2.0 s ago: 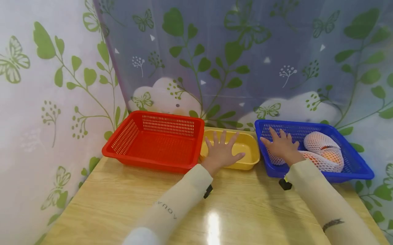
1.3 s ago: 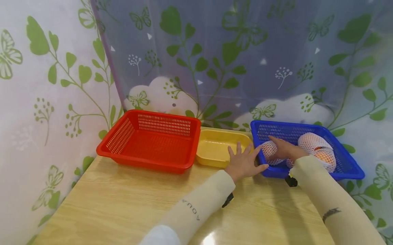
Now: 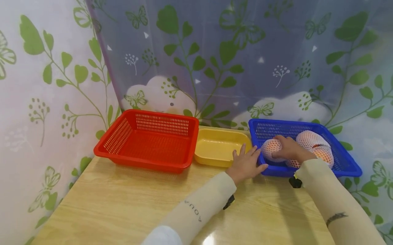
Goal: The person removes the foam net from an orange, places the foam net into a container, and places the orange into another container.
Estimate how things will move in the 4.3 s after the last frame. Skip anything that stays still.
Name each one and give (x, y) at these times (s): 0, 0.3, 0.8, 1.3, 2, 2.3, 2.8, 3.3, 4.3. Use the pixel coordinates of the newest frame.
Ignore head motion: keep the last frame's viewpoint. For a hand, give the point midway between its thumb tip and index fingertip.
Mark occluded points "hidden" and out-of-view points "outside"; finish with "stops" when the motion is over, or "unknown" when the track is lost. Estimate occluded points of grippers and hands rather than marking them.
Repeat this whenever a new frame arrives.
orange: (272, 150) (273, 148) (271, 142) (245, 155) (223, 182) (218, 191) (219, 196) stops
white foam net: (271, 150) (273, 147) (271, 142) (245, 155) (223, 185) (218, 195) stops
left hand: (260, 155) (259, 154) (253, 142) (239, 148) (222, 178) (217, 184) (218, 189) (218, 188) (217, 184)
right hand: (268, 146) (272, 144) (271, 137) (247, 153) (227, 176) (221, 183) (221, 188) (221, 186) (221, 184)

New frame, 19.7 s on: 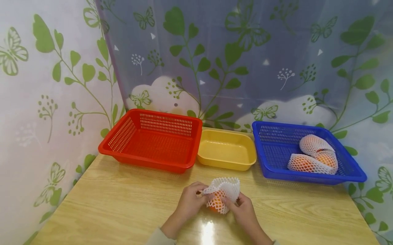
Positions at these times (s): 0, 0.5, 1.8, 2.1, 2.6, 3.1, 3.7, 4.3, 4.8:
white foam net: (222, 193) (223, 191) (221, 194) (222, 192) (224, 188) (223, 185) (223, 183) (232, 160) (223, 135)
left hand: (213, 189) (216, 187) (212, 188) (217, 188) (218, 190) (215, 188) (220, 189) (220, 193) (219, 194)
right hand: (222, 190) (224, 188) (220, 191) (221, 191) (223, 185) (229, 181) (231, 181) (239, 161) (229, 137)

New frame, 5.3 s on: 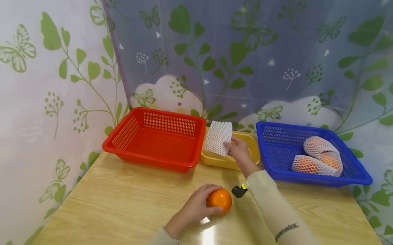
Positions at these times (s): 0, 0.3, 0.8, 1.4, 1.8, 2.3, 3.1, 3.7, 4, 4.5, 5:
orange: (220, 201) (220, 201) (220, 201) (219, 202) (215, 203) (198, 197) (151, 151) (139, 141) (131, 136) (133, 137) (133, 143)
white foam net: (219, 138) (216, 144) (215, 147) (214, 148) (219, 146) stops
left hand: (222, 194) (221, 194) (221, 194) (221, 197) (218, 196) (201, 188) (152, 141) (133, 131) (136, 128) (142, 133) (144, 142)
right hand: (224, 138) (223, 142) (220, 143) (211, 142) (201, 146) (198, 149) stops

